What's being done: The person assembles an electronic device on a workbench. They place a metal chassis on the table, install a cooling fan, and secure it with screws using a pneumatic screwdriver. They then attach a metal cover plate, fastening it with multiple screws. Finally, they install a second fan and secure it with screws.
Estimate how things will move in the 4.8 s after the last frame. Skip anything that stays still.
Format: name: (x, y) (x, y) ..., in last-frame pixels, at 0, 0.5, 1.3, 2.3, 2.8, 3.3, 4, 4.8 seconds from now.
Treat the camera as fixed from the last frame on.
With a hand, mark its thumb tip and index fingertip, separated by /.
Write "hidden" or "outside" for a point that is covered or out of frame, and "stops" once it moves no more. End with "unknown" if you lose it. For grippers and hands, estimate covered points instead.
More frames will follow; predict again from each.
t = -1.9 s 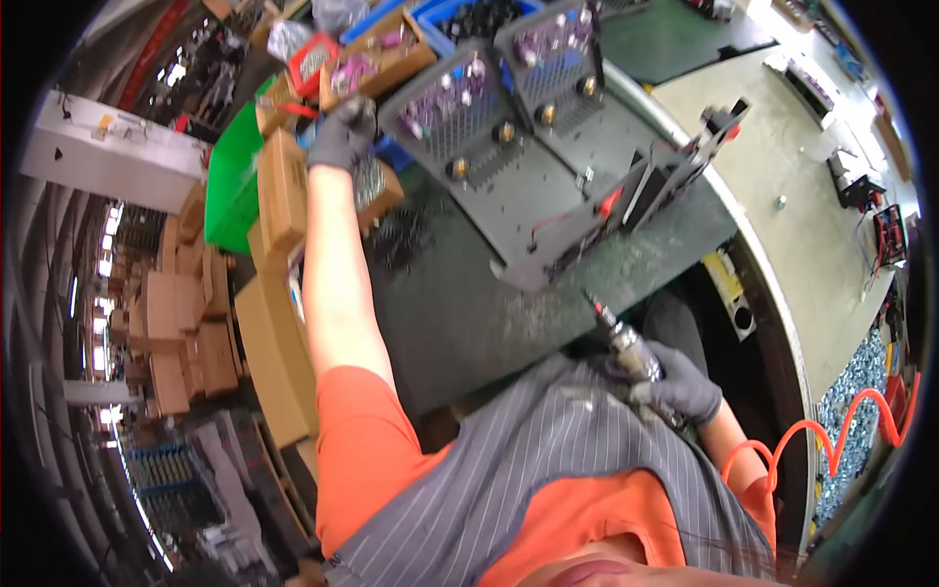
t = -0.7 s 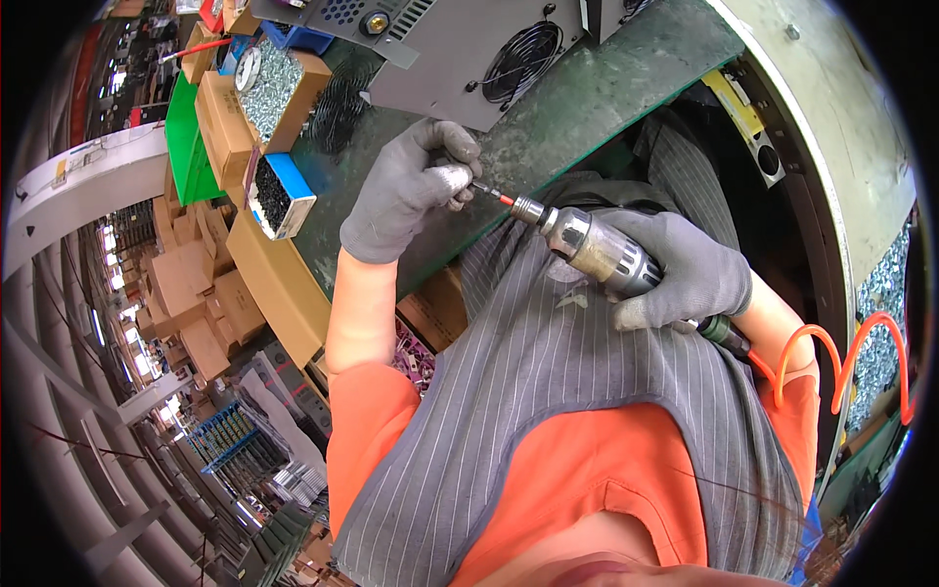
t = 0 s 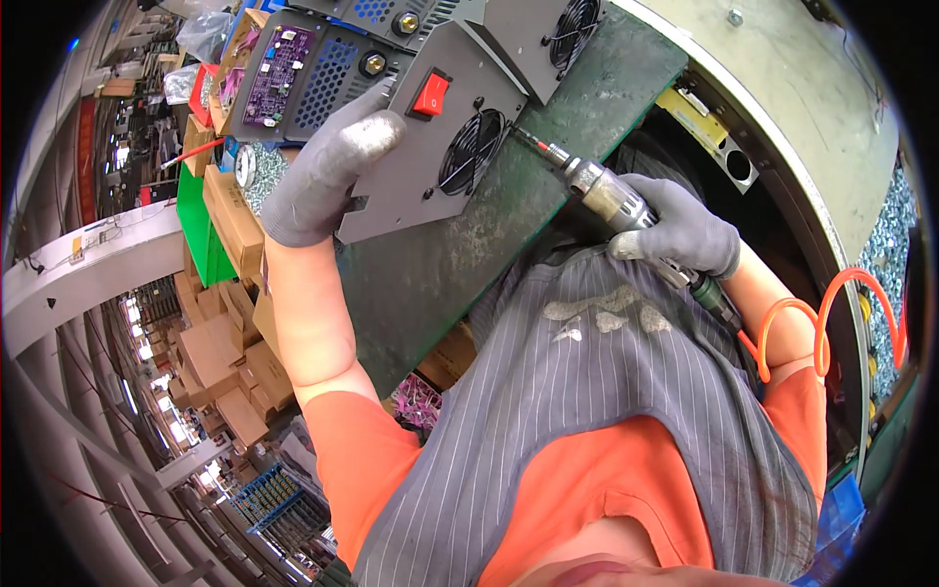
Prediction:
pneumatic screwdriver: (619, 207) (621, 190) (778, 210) (783, 176) stops
metal chassis with fan and red switch: (403, 132) (400, 134) (413, 124) (405, 121) outside hidden hidden hidden
metal chassis with fan and red switch: (521, 32) (521, 32) (521, 32) outside outside outside outside outside
left hand: (388, 125)/(427, 79) (383, 124)/(425, 86) (398, 109)/(444, 87) (469, 35)/(460, 42) unknown
right hand: (617, 252)/(607, 202) (623, 239)/(608, 194) (776, 205)/(768, 212) unknown

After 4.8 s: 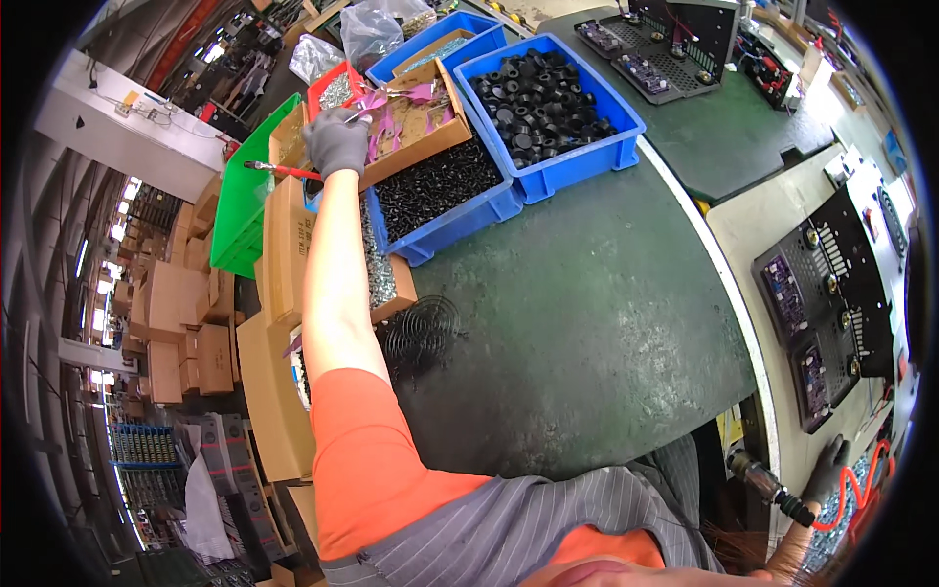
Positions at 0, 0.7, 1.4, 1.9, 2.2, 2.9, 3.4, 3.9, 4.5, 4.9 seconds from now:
pink-sleeved metal bracket: (364, 106) (659, 330) (804, 244) (807, 227) (808, 218) (809, 200) (812, 203) (813, 203) (816, 214) (818, 222)
pink-sleeved metal bracket: (370, 101) (649, 338) (658, 350) (658, 350) (658, 350) (658, 350) (658, 350) (658, 350) (658, 350) (657, 337)
left hand: (363, 120)/(348, 113) (638, 335)/(635, 326) (793, 238)/(786, 227) (812, 209)/(806, 201) (812, 205)/(804, 197) (652, 270)/(665, 239) (632, 290)/(645, 270) (631, 287)/(642, 270) (633, 288)/(641, 272) (648, 345)/(640, 304)
right hand: (836, 442)/(842, 435) (845, 437)/(843, 425) (831, 317)/(830, 298) (814, 237)/(811, 222) (811, 231)/(809, 222) (808, 214)/(811, 212) (802, 231)/(812, 236) (803, 219)/(812, 212) (800, 218)/(808, 226) (833, 287)/(822, 277)

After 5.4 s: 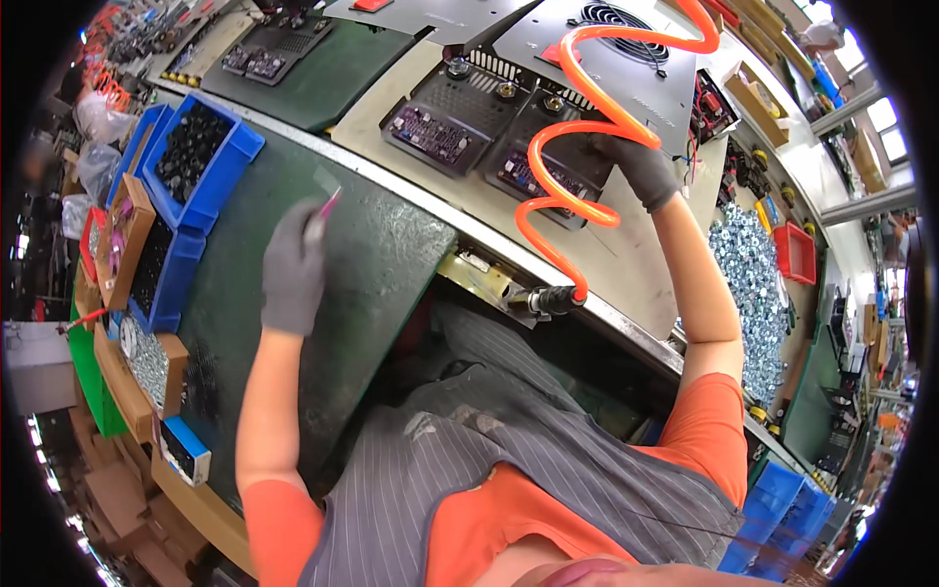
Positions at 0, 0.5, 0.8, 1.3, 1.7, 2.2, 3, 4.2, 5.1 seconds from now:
pink-sleeved metal bracket: (327, 205) (539, 85) (540, 81) (540, 76) (561, 90) (559, 91) (562, 99) hidden hidden
left hand: (324, 222)/(324, 204) (522, 80)/(520, 74) (536, 73)/(537, 66) (512, 80)/(511, 58) (303, 186)/(304, 167) (303, 186)/(306, 173) (303, 185)/(306, 173) (305, 184)/(309, 174) (304, 190)/(308, 181)
right hand: (600, 138)/(593, 124) (582, 98)/(577, 84) (567, 92)/(561, 81) (557, 98)/(550, 94) (570, 95)/(564, 86) (572, 94)/(562, 87) (571, 100)/(567, 91) (557, 96)/(575, 94) (683, 261)/(698, 278)

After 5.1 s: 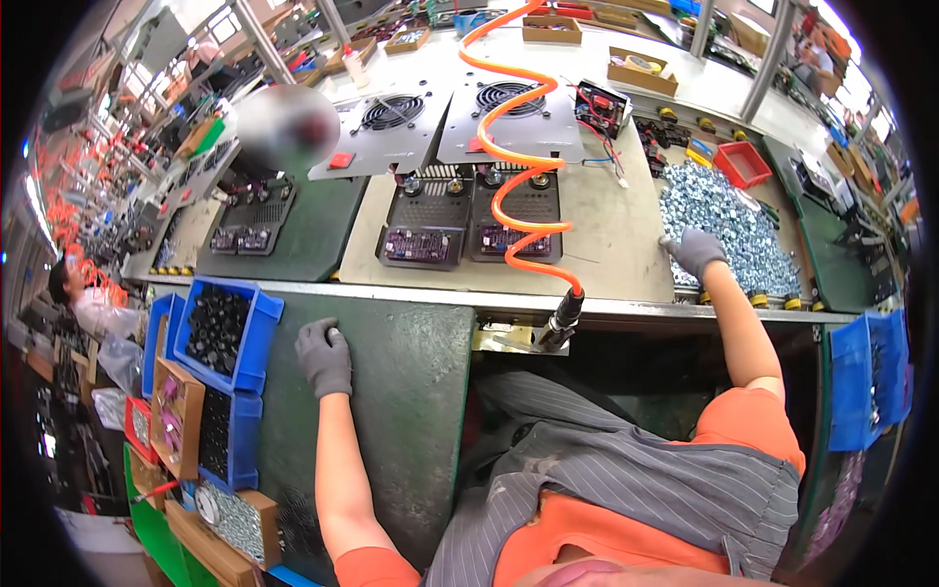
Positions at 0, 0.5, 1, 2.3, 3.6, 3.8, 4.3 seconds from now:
beige pallet board: (514, 227) (485, 223) (424, 214) (343, 195) stops
dark green pallet board: (829, 235) (829, 235) (829, 235) (829, 235) (801, 243) (761, 239) (611, 247)
left hand: (333, 333)/(332, 325) (336, 326)/(336, 321) (340, 325)/(338, 320) (319, 334)/(317, 328) (316, 343)/(310, 332) (322, 342)/(316, 332) (329, 344)/(325, 337)
right hand: (653, 237)/(674, 242) (631, 245)/(648, 232) (527, 243)/(536, 220) (607, 189)/(609, 189) (753, 267)/(755, 270) (680, 261)/(686, 262) (520, 278)/(525, 275)

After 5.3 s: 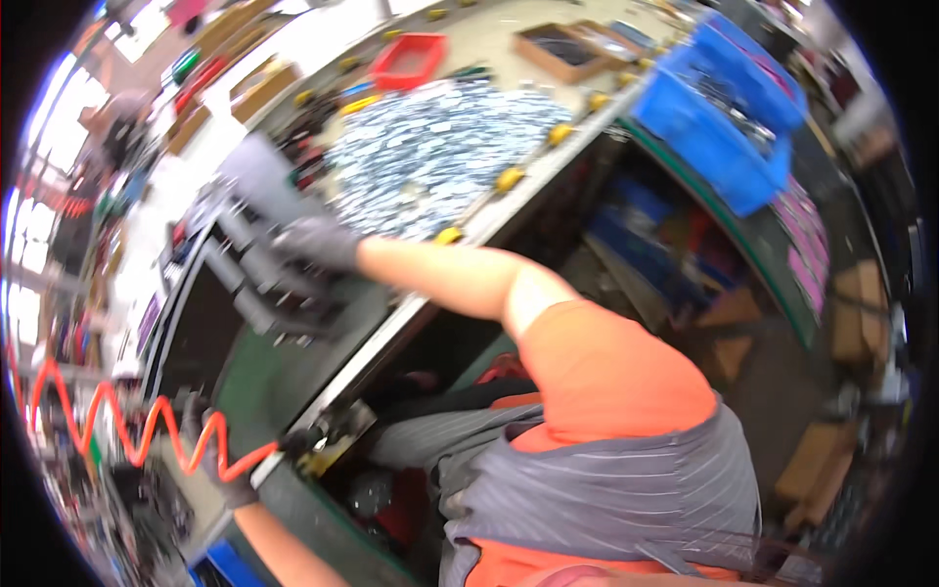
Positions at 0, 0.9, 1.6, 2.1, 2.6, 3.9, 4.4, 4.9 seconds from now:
gray metal chassis with round hole: (220, 316) (241, 343) (192, 486) (263, 554) (357, 578) outside outside outside
gray metal chassis with round hole: (198, 286) (242, 306) (194, 462) (270, 532) (364, 540) (310, 537) (304, 536) (296, 546)
left hand: (209, 416)/(192, 396) (202, 349)/(194, 341) (217, 480)/(203, 470) (309, 550)/(296, 560) outside outside outside outside
right hand: (288, 251)/(281, 241) (263, 309)/(263, 288) (283, 221)/(274, 227) (325, 243)/(300, 261) (358, 481)/(356, 500) (282, 478)/(285, 486) (292, 500)/(281, 490) outside

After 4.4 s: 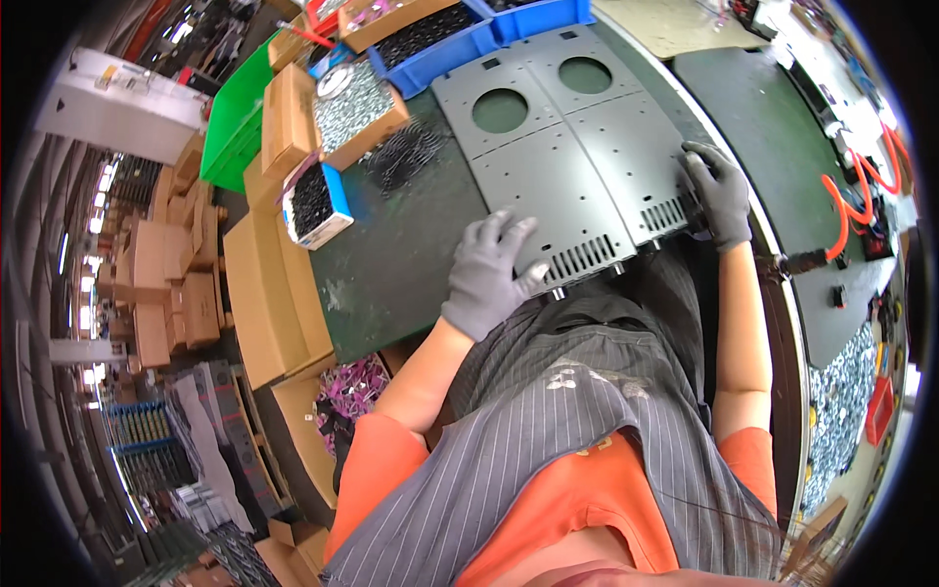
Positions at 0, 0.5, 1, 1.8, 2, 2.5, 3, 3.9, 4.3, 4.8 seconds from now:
stack of black wire fan guards: (403, 156) (403, 156) (394, 164) (392, 175) (390, 191) (386, 198) (387, 214) (385, 224) (391, 215) (398, 156)
left hand: (543, 265)/(527, 224) (411, 205)/(363, 176) (391, 196)/(362, 174) (392, 194)/(384, 176) (391, 210)/(372, 183) (403, 225)/(362, 190) (393, 230)/(376, 211) (389, 239)/(376, 223) (385, 222)/(379, 203) (391, 155)/(383, 168)
right hand: (690, 158)/(691, 145) (474, 172)/(463, 123) (411, 180)/(416, 134) (415, 168)/(415, 119) (412, 195)/(393, 162) (406, 193)/(397, 153) (393, 162)/(382, 141) (378, 193)/(357, 169) (392, 158)/(394, 155) (417, 151)/(434, 150)

